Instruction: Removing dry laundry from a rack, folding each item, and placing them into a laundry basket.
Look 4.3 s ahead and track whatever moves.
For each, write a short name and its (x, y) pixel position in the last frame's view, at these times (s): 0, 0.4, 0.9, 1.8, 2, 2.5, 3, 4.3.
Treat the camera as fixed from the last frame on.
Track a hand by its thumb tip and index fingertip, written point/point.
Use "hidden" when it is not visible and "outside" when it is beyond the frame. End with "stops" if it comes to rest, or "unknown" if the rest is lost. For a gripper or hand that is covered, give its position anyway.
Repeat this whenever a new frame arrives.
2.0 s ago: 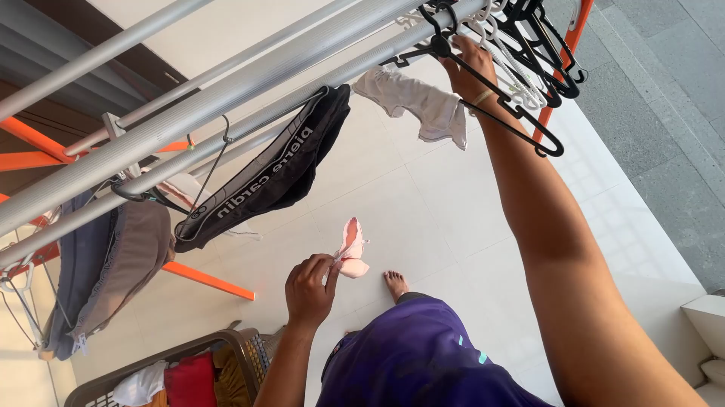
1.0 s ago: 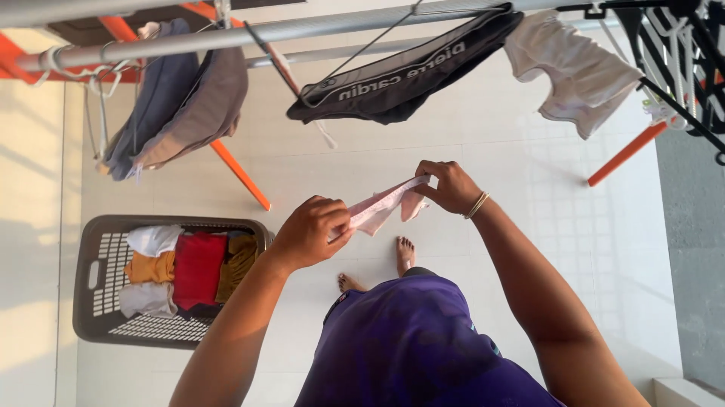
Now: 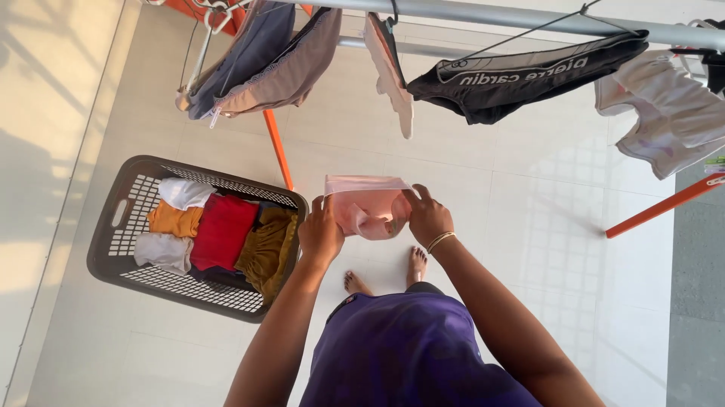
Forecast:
pink patterned underwear: (367, 206) (375, 194) (375, 220) (391, 215) (390, 210) (403, 211) (368, 219) (180, 196)
left hand: (334, 227)/(332, 199) (318, 225)/(331, 216) (322, 219)/(312, 228) (358, 205)/(351, 199) (378, 206)/(365, 194) (416, 207)/(403, 189) (348, 222)/(348, 209) (155, 238)/(151, 226)
right hand: (419, 215)/(403, 192) (412, 209)/(405, 201) (412, 203)/(419, 199) (433, 193)/(419, 172) (426, 210)/(411, 204) (407, 198)/(414, 192) (390, 204)/(387, 198) (197, 200)/(185, 193)

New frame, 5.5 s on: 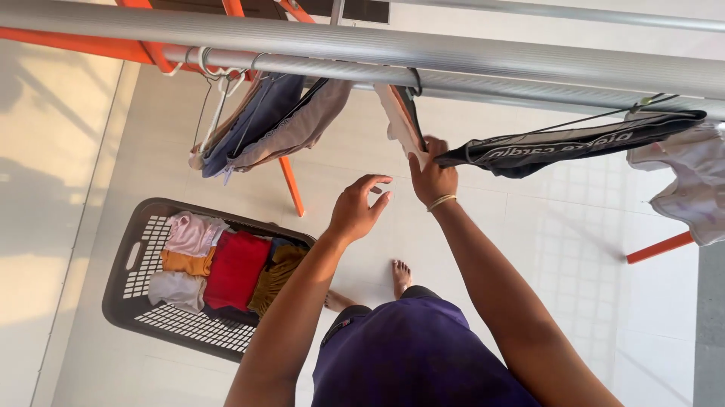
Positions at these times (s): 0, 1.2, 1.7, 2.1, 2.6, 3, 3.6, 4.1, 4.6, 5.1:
beige underwear with peach waistband: (402, 124) (399, 295) (454, 319) (580, 380) (684, 354) outside (707, 257) (687, 317) (591, 287) (604, 395)
small black clip hanger: (410, 107) (384, 296) (424, 312) (574, 293) (713, 281) outside outside outside outside hidden
left hand: (387, 194)/(389, 181) (381, 308)/(374, 321) (426, 314)/(427, 326) (575, 307)/(573, 303) (677, 314)/(649, 288) (669, 320)/(658, 308) (640, 309)/(628, 299) (664, 322)/(661, 304) (542, 304)/(537, 302) (486, 341)/(502, 333)
right hand: (412, 156)/(426, 139) (423, 269)/(426, 252) (476, 299)/(462, 297) (569, 352)/(564, 338) (696, 336)/(695, 347) outside outside (672, 299)/(671, 288) (628, 287)/(630, 295) outside/(692, 403)

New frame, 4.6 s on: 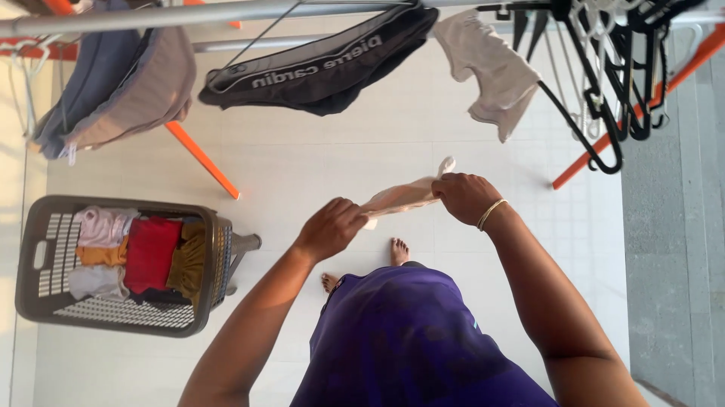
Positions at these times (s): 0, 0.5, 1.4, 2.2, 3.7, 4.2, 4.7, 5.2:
beige underwear with peach waistband: (402, 198) (310, 261) (257, 232) (267, 232) (236, 252) (239, 244) (251, 255) (248, 257)
left hand: (361, 221)/(361, 221) (220, 245)/(238, 236) (218, 253)/(205, 240) (229, 272)/(233, 255) (157, 275)/(154, 289) (216, 240)/(225, 249) (227, 254)/(233, 247) (220, 250)/(231, 243)
right hand: (443, 193)/(445, 200) (367, 265)/(369, 260) (306, 220)/(306, 215) (306, 223)/(307, 214) (283, 216)/(275, 208) (240, 257)/(237, 252) (223, 253)/(226, 242) (219, 247)/(220, 237)

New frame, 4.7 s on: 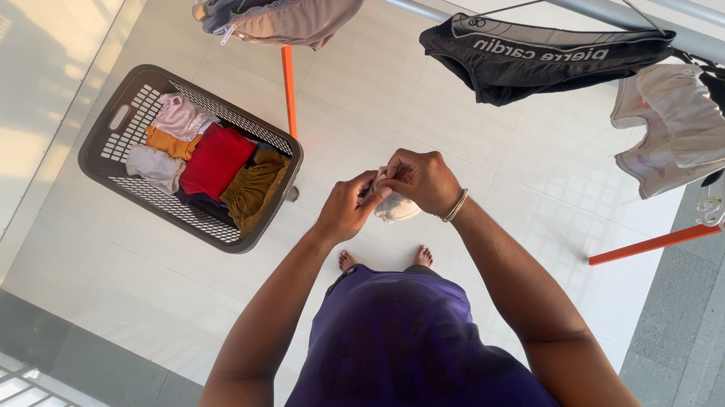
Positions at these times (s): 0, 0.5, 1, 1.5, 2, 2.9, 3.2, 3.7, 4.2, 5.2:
beige underwear with peach waistband: (394, 201) (392, 202) (383, 165) (376, 175) (375, 191) (284, 231) (255, 218) (169, 125) (176, 115) (176, 115)
left hand: (384, 190)/(385, 186) (377, 183)/(385, 181) (346, 163)/(358, 157) (347, 165)/(356, 161) (339, 178)/(349, 180) (233, 240)/(234, 224) (205, 228)/(201, 214) (120, 130)/(109, 126) (206, 210)/(211, 207) (321, 229)/(331, 222)
right hand: (381, 187)/(390, 178) (385, 180)/(392, 171) (403, 168)/(409, 167) (403, 170)/(411, 162) (406, 177)/(410, 155) (288, 226)/(280, 207) (252, 207)/(244, 186) (155, 106)/(152, 88) (230, 166)/(232, 160) (442, 213)/(450, 206)

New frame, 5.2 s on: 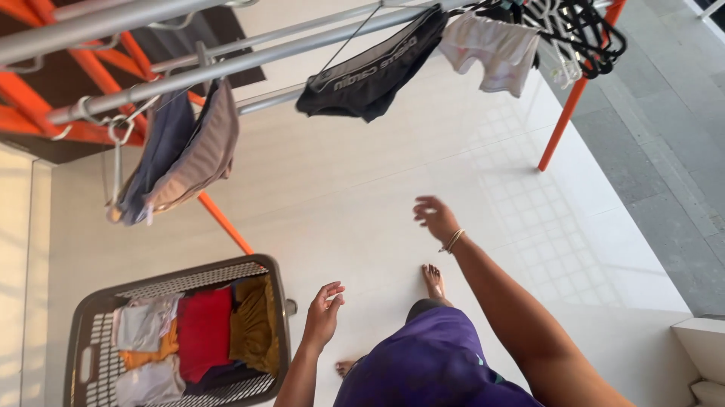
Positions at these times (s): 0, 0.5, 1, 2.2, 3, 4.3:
white underwear with faint print: (489, 51) (489, 51) (469, 71) (486, 135) (584, 166) (663, 120)
large black notched hanger: hidden (540, 35) (505, 42) (504, 2) (530, 112) (665, 31)
left hand: (339, 295)/(341, 285) (551, 120)/(551, 100) (571, 47)/(561, 58) outside/(535, 24) (503, 58)/(503, 85) (515, 90)/(519, 104)
right hand: (415, 210)/(415, 200) (501, 95)/(504, 84) (502, 128)/(503, 123) (502, 157)/(494, 150) (566, 159)/(568, 152) (716, 77)/(716, 96)

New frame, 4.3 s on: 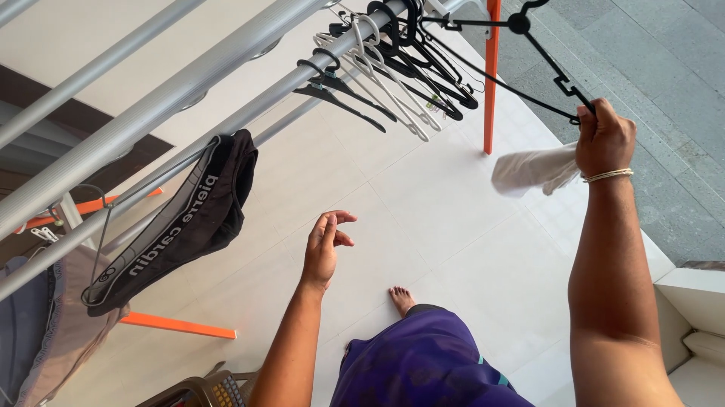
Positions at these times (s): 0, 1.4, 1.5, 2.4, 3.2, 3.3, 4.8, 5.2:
white underwear with faint print: (535, 171) (471, 158) (476, 186) (299, 303) (231, 333) (241, 351) (270, 298) (271, 348)
large black notched hanger: (512, 62) (438, 70) (438, 70) (438, 70) (438, 70) (438, 70) hidden hidden
left hand: (332, 215)/(351, 218) (328, 239)/(337, 235) (338, 243)/(344, 241) (289, 294)/(289, 283) (194, 324)/(201, 320) (190, 335)/(199, 333) (272, 366)/(242, 331) (234, 342)/(246, 341)
right hand: (585, 103)/(591, 126) (475, 125)/(490, 115) (471, 155)/(476, 141) (305, 280)/(278, 250) (257, 338)/(252, 331) (258, 316)/(262, 319) (277, 266)/(264, 277) (289, 292)/(286, 306)

